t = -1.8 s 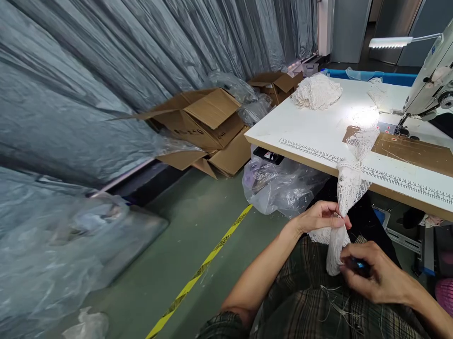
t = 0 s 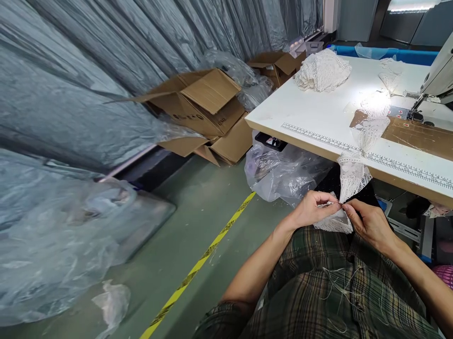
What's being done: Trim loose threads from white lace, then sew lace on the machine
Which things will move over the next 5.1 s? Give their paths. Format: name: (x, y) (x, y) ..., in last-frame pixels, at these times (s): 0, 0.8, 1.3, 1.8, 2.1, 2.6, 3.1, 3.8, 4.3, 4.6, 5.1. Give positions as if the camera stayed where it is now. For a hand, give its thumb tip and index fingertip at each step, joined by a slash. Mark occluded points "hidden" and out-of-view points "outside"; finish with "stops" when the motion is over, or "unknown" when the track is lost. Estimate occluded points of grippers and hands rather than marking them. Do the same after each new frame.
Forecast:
blue thread snips: (347, 206) (359, 203) (378, 191) (373, 204) (357, 250) (356, 205) (352, 206) (385, 192) (361, 250) (356, 245) (359, 201)
small stack of white lace pieces: (334, 221) (336, 221) (334, 217) (332, 219) (332, 219) (335, 222) (336, 221) (331, 220) (317, 226) (327, 225) (333, 219)
chain of sewn white lace pieces: (360, 158) (364, 148) (363, 149) (364, 152) (363, 165) (365, 156) (367, 150) (368, 150) (348, 185) (356, 172) (363, 158)
left hand: (346, 208)/(341, 210) (347, 205)/(345, 208) (339, 199)/(340, 189) (336, 185)/(338, 177) (348, 196)/(356, 191) (352, 209)/(347, 209) (351, 208)/(346, 210) (342, 200)/(343, 189) (348, 179)/(358, 199) (354, 209)/(355, 207) (354, 207)/(352, 205)
right hand: (343, 205)/(347, 218) (347, 208)/(348, 214) (359, 186)/(365, 185) (356, 197)/(354, 199) (343, 246)/(340, 253) (361, 204)/(355, 219) (352, 201)/(352, 217) (365, 185)/(372, 192) (342, 249)/(350, 253) (344, 246)/(344, 242) (363, 197)/(359, 212)

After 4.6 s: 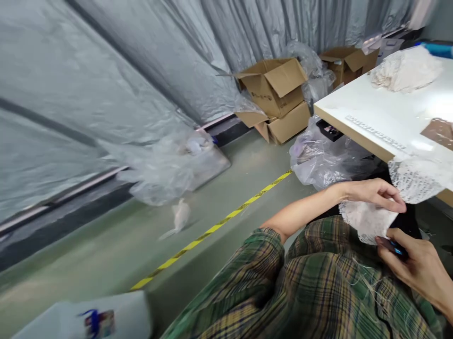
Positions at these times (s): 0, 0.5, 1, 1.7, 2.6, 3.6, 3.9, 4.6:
blue thread snips: (393, 248) (406, 210) (402, 207) (426, 220) (400, 245) (398, 206) (398, 221) (431, 220)
small stack of white lace pieces: (366, 218) (372, 216) (374, 214) (365, 216) (371, 213) (376, 217) (371, 217) (367, 200)
chain of sewn white lace pieces: (416, 179) (426, 168) (433, 167) (433, 167) (446, 161) (444, 160) (444, 160) (444, 173)
left hand: (399, 214)/(402, 213) (401, 212)/(395, 211) (405, 210)/(395, 211) (377, 206)/(379, 198) (400, 210)/(403, 199) (400, 210)/(392, 211) (393, 209)/(387, 208) (391, 242)/(375, 241)
right hand: (379, 244)/(379, 240) (415, 206)/(400, 222) (407, 203)/(392, 218) (408, 205)/(406, 207) (385, 239)/(381, 239) (403, 203)/(399, 222) (388, 213)/(388, 222) (409, 207)/(414, 216)

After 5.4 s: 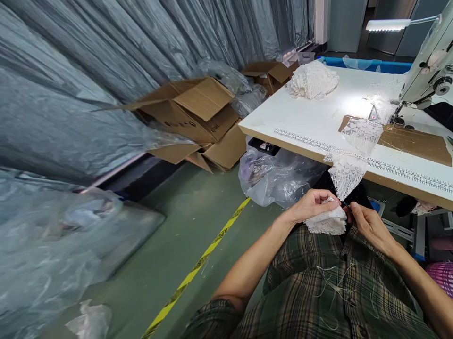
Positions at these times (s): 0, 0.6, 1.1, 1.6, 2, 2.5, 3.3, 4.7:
blue thread snips: (348, 206) (349, 203) (371, 197) (349, 246) (349, 196) (344, 192) (365, 201) (353, 222)
chain of sewn white lace pieces: (354, 158) (357, 153) (356, 155) (342, 167) (346, 157) (353, 152) stops
left hand: (342, 205)/(338, 207) (341, 206)/(337, 210) (329, 193)/(329, 187) (338, 205)/(347, 199) (343, 197)/(342, 195) (343, 193)/(339, 195) (344, 198)/(338, 191) (338, 203)/(331, 202)
right hand: (350, 203)/(350, 223) (350, 200)/(347, 214) (355, 189)/(358, 198) (333, 244)/(335, 254) (352, 192)/(344, 205) (345, 189)/(343, 204) (350, 196)/(352, 205) (342, 215)/(341, 223)

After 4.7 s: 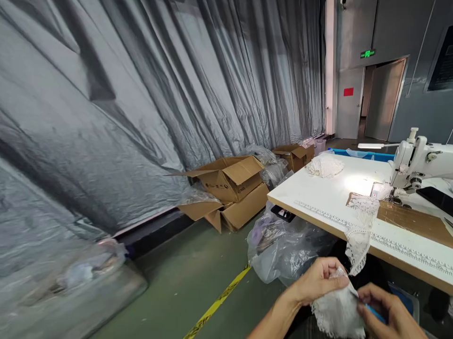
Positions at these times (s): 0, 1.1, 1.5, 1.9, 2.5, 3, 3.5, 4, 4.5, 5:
blue thread snips: (371, 310) (353, 276) (378, 283) (383, 267) (374, 302) (356, 272) (353, 277) (386, 280) (364, 302) (373, 303)
chain of sewn white lace pieces: (360, 229) (360, 229) (362, 223) (367, 231) (358, 236) (358, 232) (360, 231) (360, 231) (367, 229) (372, 233)
left hand: (351, 281)/(345, 279) (352, 278)/(351, 285) (359, 267)/(354, 262) (373, 306)/(358, 313) (357, 286)/(357, 290) (354, 278)/(355, 284) (355, 282)/(352, 289) (342, 283)/(339, 264) (328, 254)/(352, 265) (354, 286)/(353, 278)
right hand: (357, 297)/(358, 312) (352, 278)/(356, 297) (364, 277)/(369, 287) (364, 260)/(372, 264) (359, 293)/(358, 308) (356, 269)/(359, 292) (353, 274)/(362, 297) (361, 270)/(366, 266) (345, 291)/(358, 311) (359, 298)/(360, 311)

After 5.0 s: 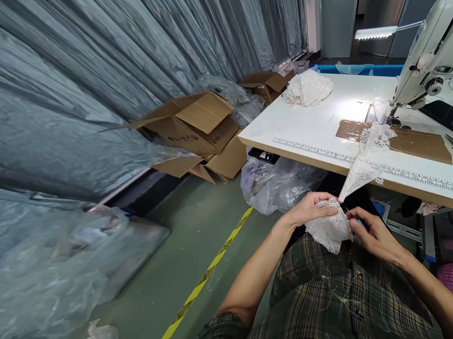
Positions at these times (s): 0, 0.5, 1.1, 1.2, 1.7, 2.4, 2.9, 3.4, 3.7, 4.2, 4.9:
blue thread snips: (359, 221) (361, 198) (363, 201) (352, 204) (340, 204) (366, 202) (345, 227) (348, 243) (342, 205) (340, 205) (370, 193)
chain of sewn white lace pieces: (365, 162) (366, 163) (365, 164) (364, 165) (363, 166) (366, 160) (357, 164) (358, 169) (360, 167) (361, 161) (364, 160)
left hand: (342, 212)/(341, 204) (345, 205)/(339, 208) (341, 206)/(339, 209) (339, 205)/(337, 208) (338, 204)/(336, 209) (333, 196)/(335, 192) (326, 187)/(335, 180) (339, 210)/(339, 210) (340, 206)/(337, 207) (341, 207)/(337, 209) (343, 183)/(345, 193)
right hand: (346, 220)/(346, 227) (342, 197)/(348, 205) (345, 197)/(350, 207) (351, 201)/(348, 210) (338, 199)/(343, 216) (346, 197)/(351, 195) (327, 225)/(338, 236) (334, 245)/(336, 249) (344, 200)/(342, 217) (338, 202)/(346, 217) (348, 189)/(350, 191)

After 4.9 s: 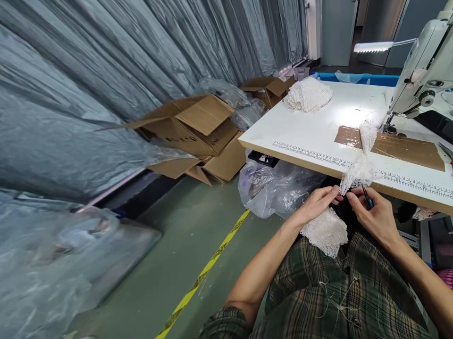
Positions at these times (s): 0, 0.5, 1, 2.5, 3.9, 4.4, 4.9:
blue thread snips: (367, 198) (332, 247) (353, 222) (360, 225) hidden hidden hidden
small stack of white lace pieces: (326, 232) (325, 226) (325, 232) (326, 230) (291, 135) stops
chain of sewn white lace pieces: (361, 166) (346, 165) (351, 158) stops
large pile of white lace pieces: (308, 95) (308, 95) (308, 95) (308, 95) (313, 93) (322, 85) (327, 70)
left hand: (341, 188)/(343, 198) (327, 193)/(341, 197) (338, 210)/(334, 211) (327, 224)/(316, 202) (314, 97)/(292, 82) (325, 91)/(304, 76) (355, 144)/(346, 145)
right hand: (346, 194)/(348, 196) (319, 259)/(322, 261) (345, 224)/(343, 232) (348, 224)/(354, 229) unknown

